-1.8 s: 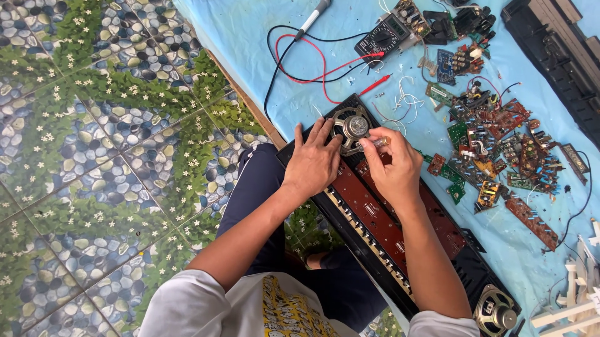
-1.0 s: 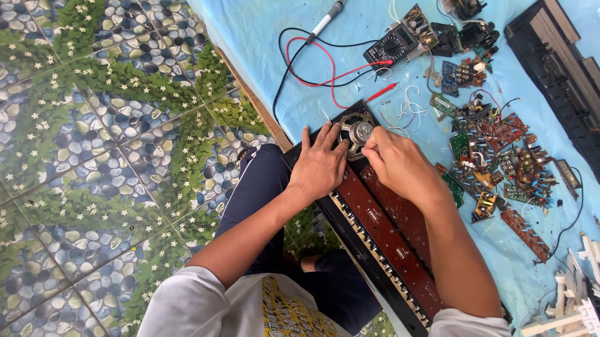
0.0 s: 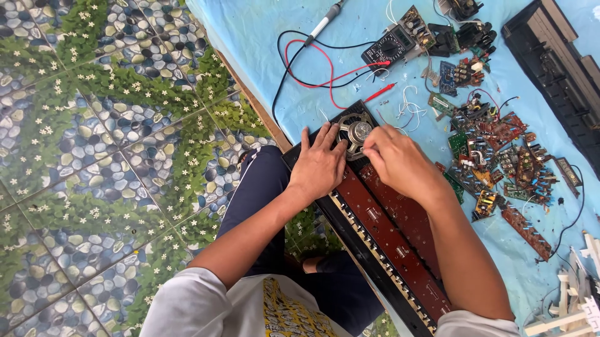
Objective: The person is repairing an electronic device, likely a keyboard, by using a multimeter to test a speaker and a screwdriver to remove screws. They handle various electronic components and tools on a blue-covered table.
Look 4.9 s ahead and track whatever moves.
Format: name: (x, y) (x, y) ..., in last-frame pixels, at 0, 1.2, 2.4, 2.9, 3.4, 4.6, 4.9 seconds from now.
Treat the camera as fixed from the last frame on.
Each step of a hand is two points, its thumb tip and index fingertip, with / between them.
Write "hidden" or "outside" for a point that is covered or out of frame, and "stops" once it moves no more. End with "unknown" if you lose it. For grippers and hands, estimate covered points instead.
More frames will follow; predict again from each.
small clear-handled screwdriver: (365, 148) (366, 147) (426, 128) (436, 114) (410, 173) hidden hidden
right hand: (370, 151)/(369, 148) (372, 152)/(368, 142) (421, 133)/(430, 125) (449, 110)/(446, 114) (446, 115)/(427, 131) (369, 144)/(368, 142) (367, 144)/(367, 142)

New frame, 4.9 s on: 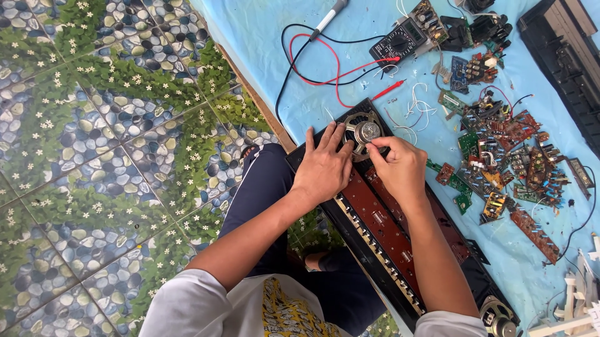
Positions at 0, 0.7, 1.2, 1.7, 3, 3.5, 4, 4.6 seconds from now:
metal speaker with round magnet: (364, 134) (364, 134) (364, 134) (366, 133) (483, 134) stops
opened black keyboard with brown circuit boards: (402, 229) (402, 229) (402, 229) (402, 229) (402, 229) (402, 229) (390, 236) (373, 211)
left hand: (350, 158)/(352, 145) (350, 159)/(353, 146) (351, 158)/(353, 143) (356, 155)/(352, 122) (356, 157)/(355, 140) (402, 209)/(408, 199) (432, 275)/(437, 245) (433, 271)/(443, 242)
right hand: (375, 146)/(375, 144) (395, 105)/(393, 103) (401, 115)/(403, 111) (368, 138)/(381, 117) (518, 172)/(519, 169) outside outside outside

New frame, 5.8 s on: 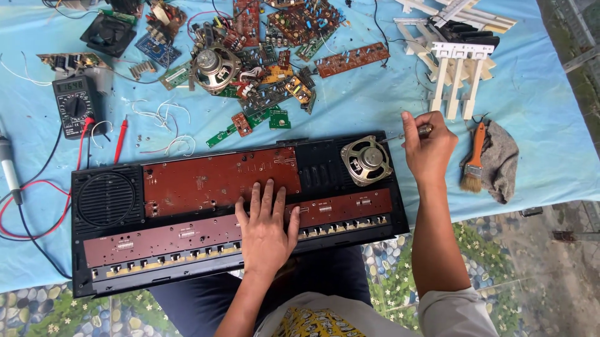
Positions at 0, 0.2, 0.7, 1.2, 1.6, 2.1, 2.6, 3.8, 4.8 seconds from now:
right hand: (405, 112)/(415, 129) (405, 110)/(414, 126) (397, 110)/(408, 120) (392, 118)/(408, 123) (395, 120)/(411, 122) (398, 118)/(412, 123) (401, 116)/(415, 123) stops

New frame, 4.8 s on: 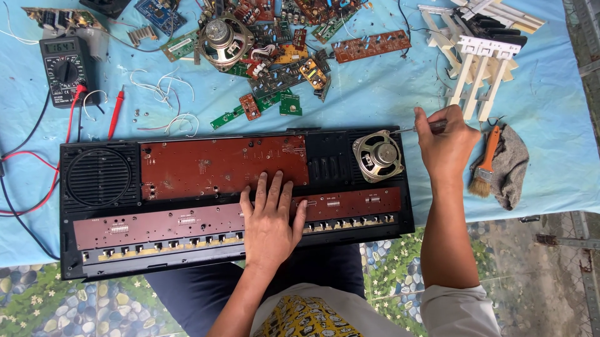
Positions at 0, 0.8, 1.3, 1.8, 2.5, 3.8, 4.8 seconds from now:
small clear-handled screwdriver: (421, 128) (418, 127) (415, 122) (417, 122) (415, 120) stops
right hand: (422, 109)/(433, 123) (417, 113)/(431, 123) (410, 112)/(422, 121) (416, 124)/(422, 118) (417, 117)/(420, 114) (406, 109)/(415, 107) (412, 118)/(418, 113)

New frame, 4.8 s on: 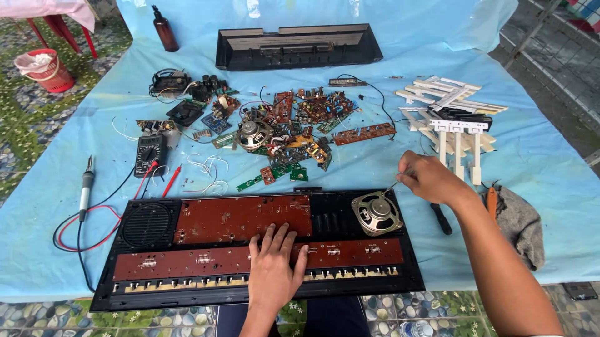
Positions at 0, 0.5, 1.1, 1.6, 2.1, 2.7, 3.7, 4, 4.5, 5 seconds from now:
small clear-handled screwdriver: (398, 180) (398, 178) (396, 174) (407, 170) (429, 148) hidden hidden (418, 179) (426, 203) (427, 208)
right hand: (399, 177)/(404, 174) (393, 182)/(398, 171) (397, 178)/(394, 170) (408, 160)/(410, 155) (424, 145)/(420, 141) (408, 193)/(410, 195) (393, 165)/(391, 159) (422, 157)/(415, 157) (424, 195)/(431, 187) (424, 201)/(432, 194)

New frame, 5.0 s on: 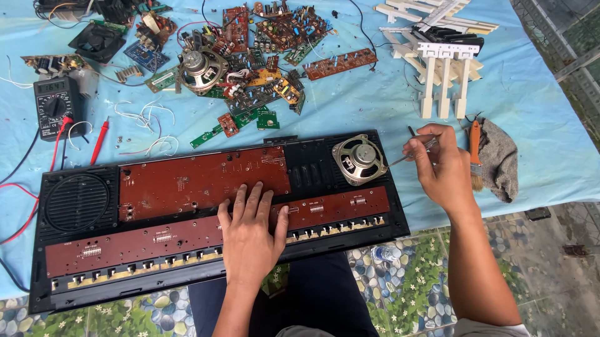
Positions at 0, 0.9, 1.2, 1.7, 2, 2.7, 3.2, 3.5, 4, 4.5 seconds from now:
small clear-handled screwdriver: (417, 151) (413, 153) (412, 155) (411, 157) (411, 157) (407, 155) (399, 160) (398, 162) (398, 156) (410, 147)
right hand: (414, 143)/(424, 135) (411, 145)/(419, 138) (402, 148)/(420, 147) (402, 147)/(423, 151) (402, 147)/(421, 151) (403, 146)/(413, 149) (401, 132)/(431, 157) (429, 130)/(431, 157) (431, 110)/(424, 143) (408, 126)/(422, 134)

